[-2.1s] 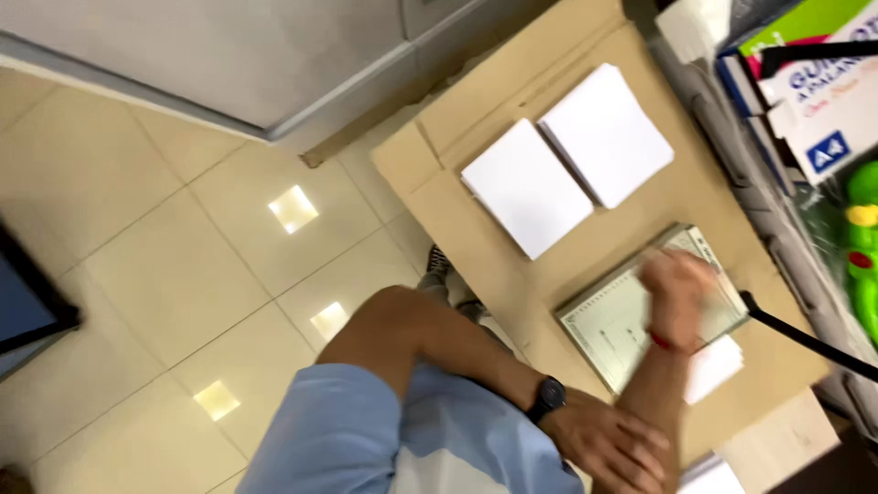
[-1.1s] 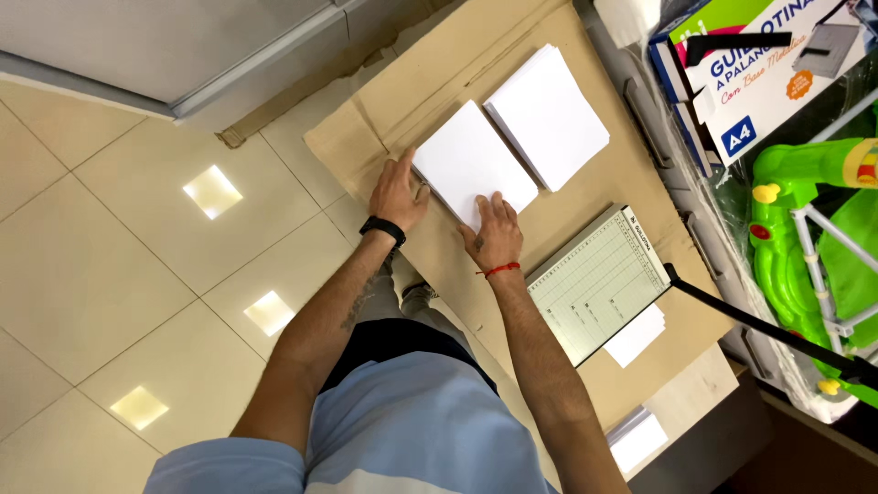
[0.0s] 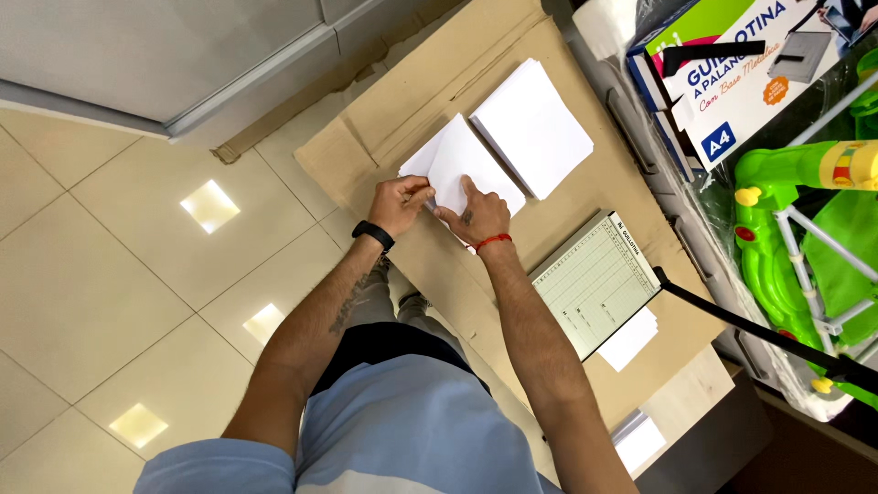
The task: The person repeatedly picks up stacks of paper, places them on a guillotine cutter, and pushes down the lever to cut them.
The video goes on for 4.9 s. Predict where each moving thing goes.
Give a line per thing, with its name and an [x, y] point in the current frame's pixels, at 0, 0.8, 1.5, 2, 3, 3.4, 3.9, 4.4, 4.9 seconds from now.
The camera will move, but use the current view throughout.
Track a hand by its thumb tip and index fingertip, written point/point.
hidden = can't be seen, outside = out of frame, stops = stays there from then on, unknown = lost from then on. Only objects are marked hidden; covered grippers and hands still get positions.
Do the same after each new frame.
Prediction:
left hand: [433, 190]/[434, 185] [417, 183]/[412, 175] [418, 184]/[403, 166] [433, 194]/[434, 189] [406, 189]/[402, 167] [421, 183]/[422, 177] [422, 182]/[422, 179] [414, 183]/[403, 169] [440, 191]/[429, 180]
right hand: [430, 211]/[461, 182] [441, 206]/[465, 189] [438, 205]/[468, 191] [437, 205]/[471, 197] [439, 195]/[472, 189] [430, 200]/[475, 185] [431, 201]/[474, 181] [434, 200]/[469, 187] [445, 203]/[470, 192]

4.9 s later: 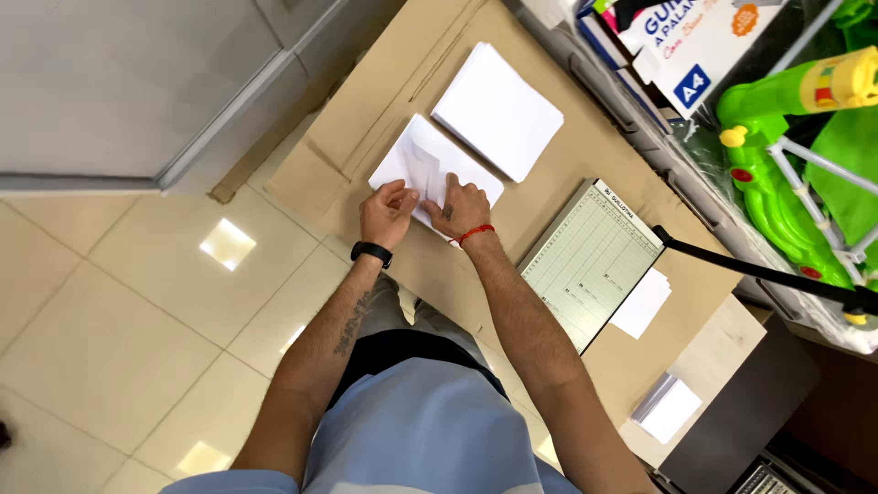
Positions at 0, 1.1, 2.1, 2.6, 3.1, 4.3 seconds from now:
thin bunch of white sheets: [442, 176] [441, 182] [593, 332] [603, 322] [623, 298] [624, 295]
left hand: [417, 193]/[406, 183] [416, 203]/[414, 200] [569, 313]/[582, 314] [591, 309]/[597, 305] [614, 272]/[637, 262] [617, 287]/[629, 270]
right hand: [426, 204]/[449, 188] [497, 258]/[514, 238] [622, 358]/[626, 349] [627, 341]/[627, 336] [648, 310]/[644, 312] [649, 305]/[646, 307]

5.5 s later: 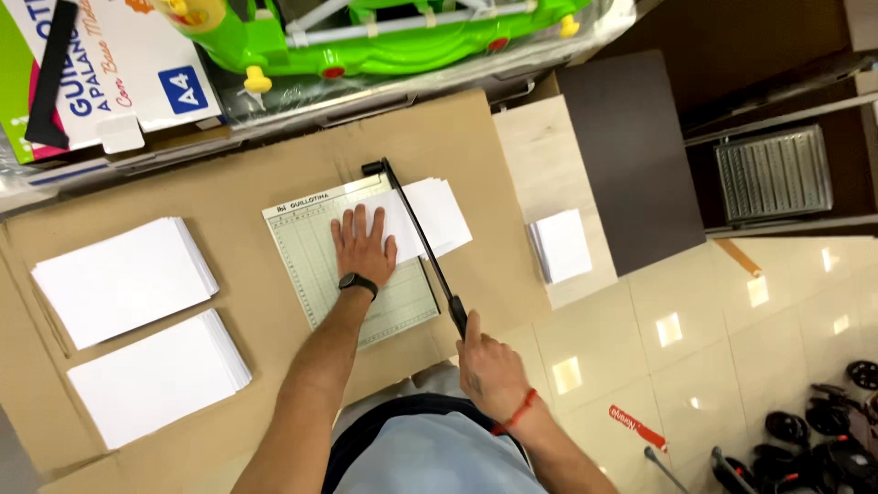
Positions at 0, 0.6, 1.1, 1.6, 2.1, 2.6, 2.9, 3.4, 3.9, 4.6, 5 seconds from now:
black guillotine lever: [432, 261] [433, 266] [406, 132] [405, 107] stops
thin bunch of white sheets: [401, 222] [405, 220] [401, 220] [406, 220] [428, 211] stops
left hand: [392, 233]/[381, 206] [391, 231]/[379, 203] [388, 227]/[376, 198] [393, 229]/[381, 203] [416, 261]/[390, 239] [384, 340]/[369, 319] [254, 396]/[239, 381] [131, 428]/[106, 412] [127, 436]/[107, 423] [141, 427]/[133, 417] [135, 424]/[132, 413]
right hand: [457, 339]/[466, 309] [458, 353]/[465, 334] [414, 102]/[431, 73] [425, 239]/[428, 229] [458, 228]/[459, 229] [376, 306]/[370, 318] [247, 387]/[260, 383] [184, 410]/[168, 386] [201, 403]/[181, 373] [152, 437]/[148, 377] [137, 434]/[141, 377]

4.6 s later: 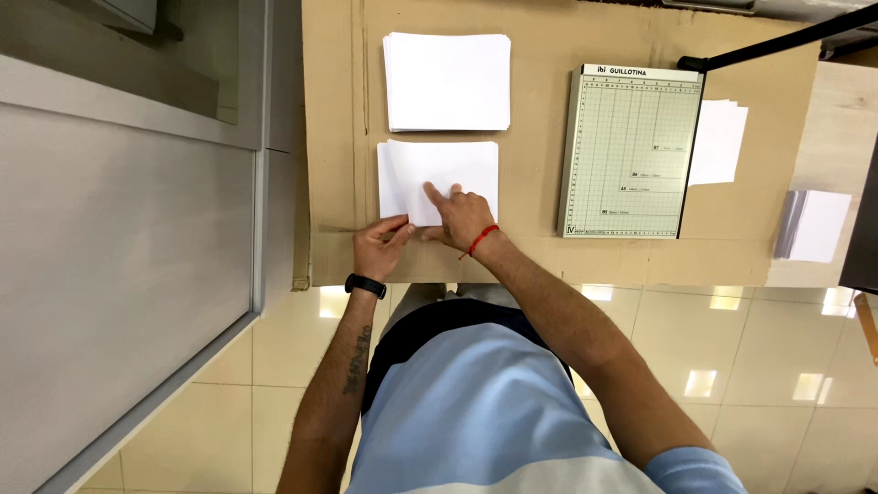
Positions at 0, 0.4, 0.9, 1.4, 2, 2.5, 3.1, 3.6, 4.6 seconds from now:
left hand: [412, 225]/[407, 214] [416, 219]/[413, 209] [417, 222]/[408, 206] [413, 218]/[410, 209] [399, 223]/[378, 203] [405, 214]/[398, 211] [413, 214]/[400, 193] [432, 220]/[425, 198] [418, 216]/[420, 200]
right hand: [419, 238]/[429, 186] [412, 229]/[421, 184] [415, 221]/[422, 185] [415, 224]/[422, 187] [415, 219]/[425, 188] [415, 221]/[429, 194] [437, 203]/[433, 199] [427, 198]/[422, 195] [432, 204]/[425, 203]

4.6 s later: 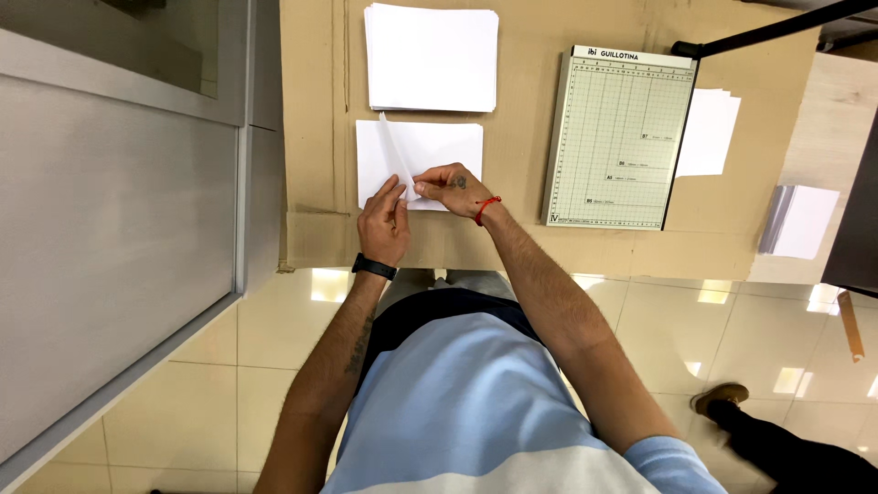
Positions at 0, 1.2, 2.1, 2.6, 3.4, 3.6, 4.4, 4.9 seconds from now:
left hand: [401, 198]/[403, 183] [399, 205]/[377, 179] [415, 226]/[412, 198] [375, 210]/[360, 193] [400, 204]/[395, 188] [399, 203]/[396, 187] [393, 205]/[376, 182] [378, 195]/[376, 199]
right hand: [415, 187]/[408, 185] [398, 197]/[401, 185] [414, 183]/[423, 191] [418, 182]/[427, 188] [404, 190]/[415, 190] [396, 188]/[408, 182] [400, 188]/[405, 186] [409, 184]/[412, 186]

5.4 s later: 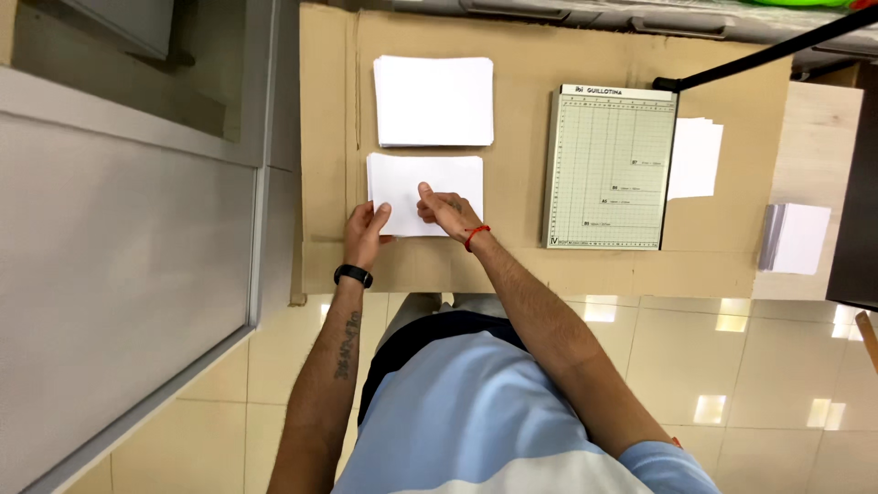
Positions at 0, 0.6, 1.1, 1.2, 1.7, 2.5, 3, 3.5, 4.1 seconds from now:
thin bunch of white sheets: [425, 196] [435, 211] [559, 214] [586, 215] [640, 196] [649, 178] [654, 162] [657, 157] [646, 158]
left hand: [391, 207]/[383, 203] [395, 202]/[396, 192] [516, 200]/[520, 195] [541, 201]/[546, 196] [589, 203]/[600, 195] [613, 179]/[614, 171] [636, 158]/[643, 138] stops
right hand: [419, 182]/[417, 208] [496, 220]/[512, 198] [621, 243]/[612, 222] [635, 236]/[635, 219] [683, 201]/[680, 191] [678, 191]/[679, 190] [680, 171]/[682, 176] stops

